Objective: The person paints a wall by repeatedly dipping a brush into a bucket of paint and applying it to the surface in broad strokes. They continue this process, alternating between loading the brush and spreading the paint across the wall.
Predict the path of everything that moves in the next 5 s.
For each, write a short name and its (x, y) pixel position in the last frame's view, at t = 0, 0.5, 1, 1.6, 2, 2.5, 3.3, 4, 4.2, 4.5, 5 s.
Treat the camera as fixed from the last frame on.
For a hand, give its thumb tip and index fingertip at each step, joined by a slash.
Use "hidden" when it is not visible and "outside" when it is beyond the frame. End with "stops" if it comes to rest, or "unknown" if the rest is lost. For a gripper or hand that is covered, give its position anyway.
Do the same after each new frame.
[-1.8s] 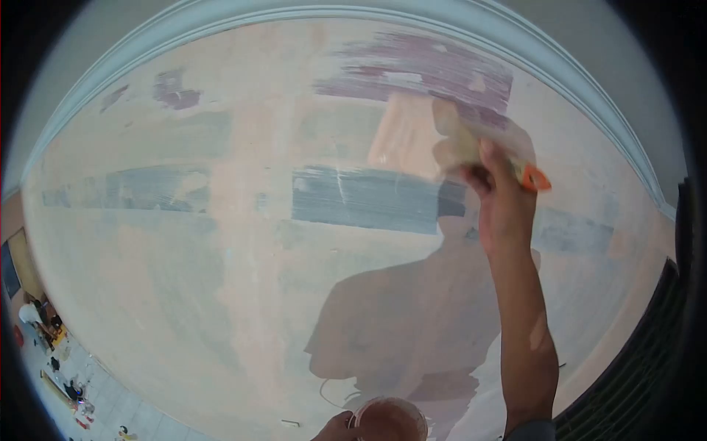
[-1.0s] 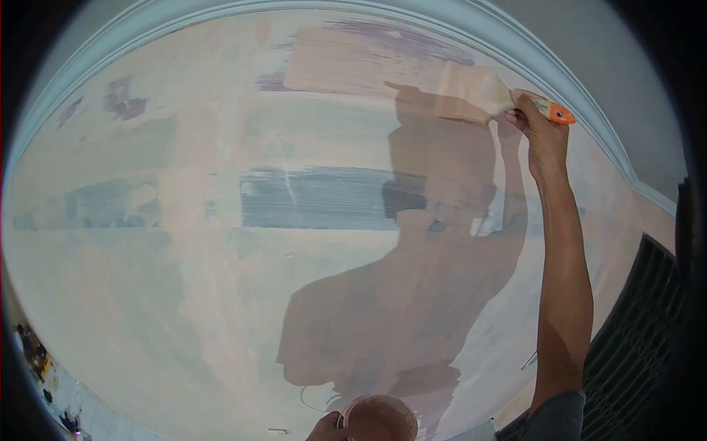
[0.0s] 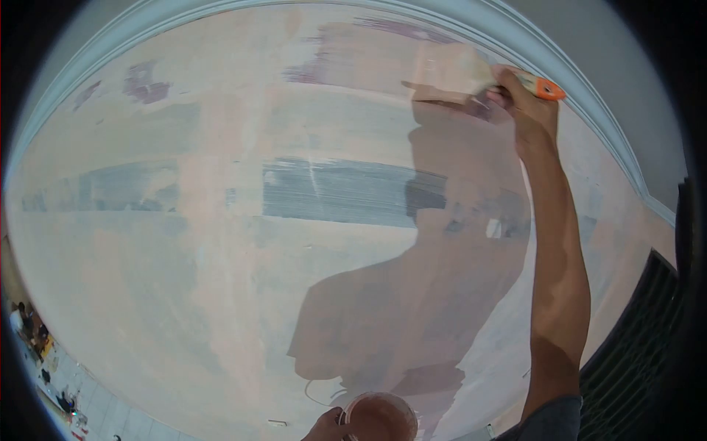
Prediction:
wide paintbrush with orange-tipped handle: (482, 74) (555, 103) (259, 17) (372, 13) (379, 40) (564, 128) (388, 16) (572, 102) (560, 93) (443, 13) (416, 10)
small bucket of pink paint: (380, 421) (381, 422) (374, 426) (387, 424) (393, 425) (393, 429) (385, 419) (386, 424) (387, 425) (382, 422) (377, 424)
left hand: (354, 427)/(349, 423) (355, 426)/(349, 422) (348, 424)/(336, 424) (361, 429)/(357, 424) (369, 430)/(364, 426) (365, 432)/(361, 427) (363, 426)/(349, 424) (360, 429)/(354, 426) (360, 424)/(349, 423) (355, 425)/(345, 423) (348, 423)/(337, 423)
right hand: (497, 71)/(495, 71) (561, 99)/(568, 101) (301, 27)/(305, 28) outside/(391, 0) (386, 27)/(390, 32) (575, 125)/(574, 126) (390, 2)/(398, 6) (583, 93)/(583, 99) (564, 83)/(570, 92) (445, 25)/(451, 33) outside/(428, 0)

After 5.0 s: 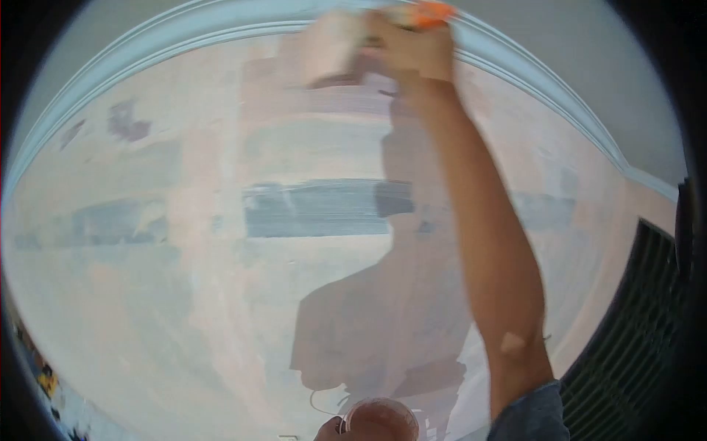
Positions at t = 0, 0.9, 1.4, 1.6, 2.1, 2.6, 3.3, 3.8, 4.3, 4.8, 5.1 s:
wide paintbrush with orange-tipped handle: (363, 33) (441, 86) (547, 128) (531, 120) (508, 68) (531, 253) (415, 395) (376, 402) (400, 397) (421, 403) (430, 399)
small bucket of pink paint: (381, 426) (396, 428) (392, 428) (391, 427) (388, 429) (385, 423) (378, 407) stops
left hand: (353, 427)/(342, 428) (371, 434)/(366, 430) (365, 432)/(359, 429) (364, 431)/(357, 429) (361, 435)/(354, 433) (357, 425)/(347, 426) (355, 421)/(349, 419) stops
right hand: (365, 16)/(374, 21) (453, 79)/(453, 79) (554, 121)/(554, 123) (531, 113)/(539, 120) (531, 55)/(528, 66) (550, 259)/(545, 254) (418, 396)/(417, 391) (378, 406)/(373, 396) (402, 399)/(403, 393) (431, 398)/(431, 396) (446, 394)/(442, 393)

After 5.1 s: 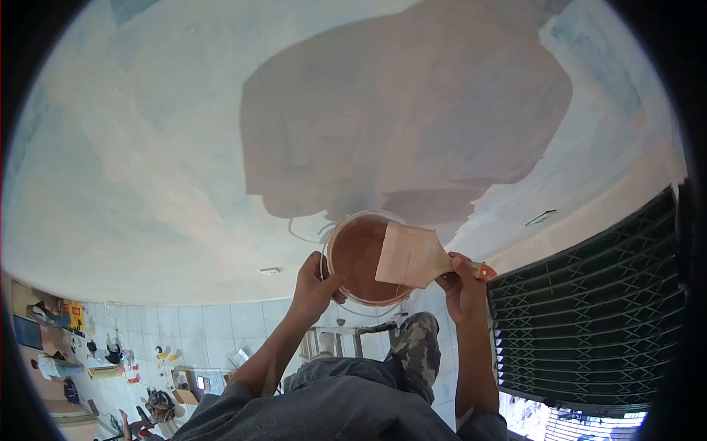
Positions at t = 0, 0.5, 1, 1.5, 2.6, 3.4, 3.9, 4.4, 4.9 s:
wide paintbrush with orange-tipped handle: (435, 260) (494, 135) hidden hidden hidden hidden hidden hidden hidden
small bucket of pink paint: (372, 259) (377, 265) (375, 267) (383, 264) (380, 281) (386, 279) (397, 286) (399, 290) (386, 287)
left hand: (342, 276)/(332, 272) (340, 279)/(333, 275) (343, 283)/(334, 279) (345, 275)/(337, 271) (343, 290)/(332, 289) (349, 289)/(344, 283) (360, 292)/(356, 284) (362, 297)/(356, 289) (348, 295)/(343, 288)
right hand: (458, 261)/(451, 255) (535, 152)/(521, 136) unknown

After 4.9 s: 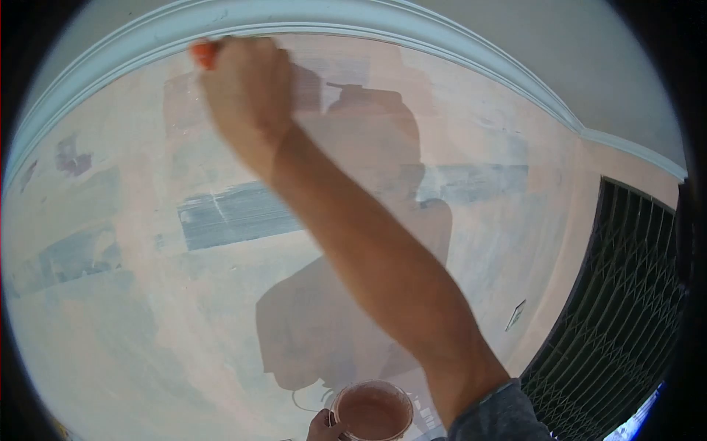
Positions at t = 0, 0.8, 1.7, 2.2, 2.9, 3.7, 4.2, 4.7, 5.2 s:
wide paintbrush with orange-tipped handle: (210, 53) (320, 61) (231, 75) (421, 68) (477, 131) (471, 191) (371, 227) (487, 202) (319, 261)
small bucket of pink paint: (373, 412) (360, 411) (358, 409) (374, 410) (366, 415) (367, 419) (373, 421) stops
right hand: (215, 66)/(223, 67) (308, 67)/(322, 63) (230, 62)/(241, 58) (433, 58)/(435, 57) (485, 127)/(486, 124) (467, 195)/(471, 189) (366, 232)/(370, 222) (483, 206)/(487, 200) (318, 282)/(323, 261)

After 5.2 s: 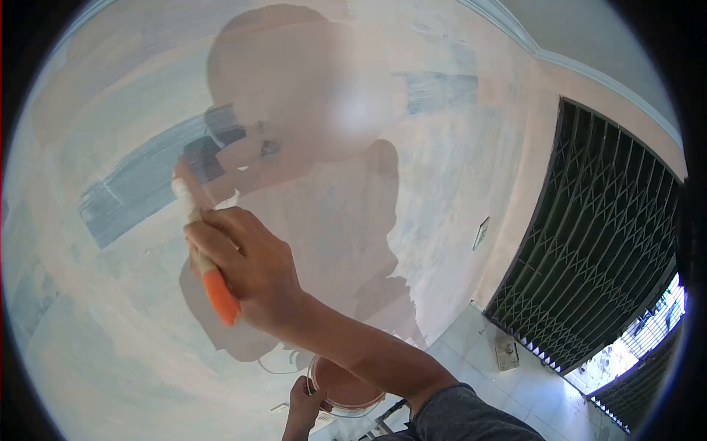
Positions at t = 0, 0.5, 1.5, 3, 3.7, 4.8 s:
wide paintbrush with orange-tipped handle: (196, 226) (363, 137) (294, 169) (371, 393) (374, 387) hidden
small bucket of pink paint: (348, 383) (345, 377) (346, 380) (322, 399) (322, 401) hidden
left hand: (326, 390)/(318, 389) (321, 392)/(313, 390) (322, 396)/(315, 394) (301, 414)/(297, 406) (303, 416)/(298, 411) unknown
right hand: (205, 253)/(196, 225) (357, 147)/(359, 135) (291, 176)/(288, 167) (371, 400)/(366, 395) (373, 397)/(370, 391) unknown

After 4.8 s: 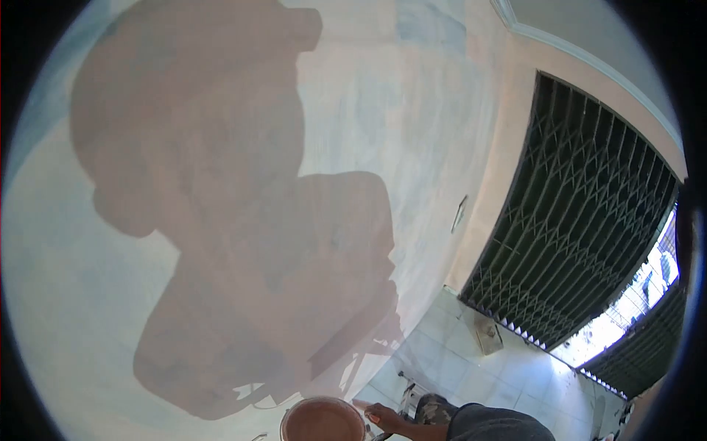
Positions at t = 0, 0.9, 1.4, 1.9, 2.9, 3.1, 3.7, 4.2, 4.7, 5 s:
wide paintbrush with orange-tipped handle: hidden hidden (466, 279) (468, 276) (469, 301) (438, 312) (437, 317) (466, 302) (475, 281) (485, 249)
small bucket of pink paint: hidden hidden (400, 328) (404, 338) (435, 321) (438, 325) (429, 326) (425, 323) (429, 314) (424, 315)

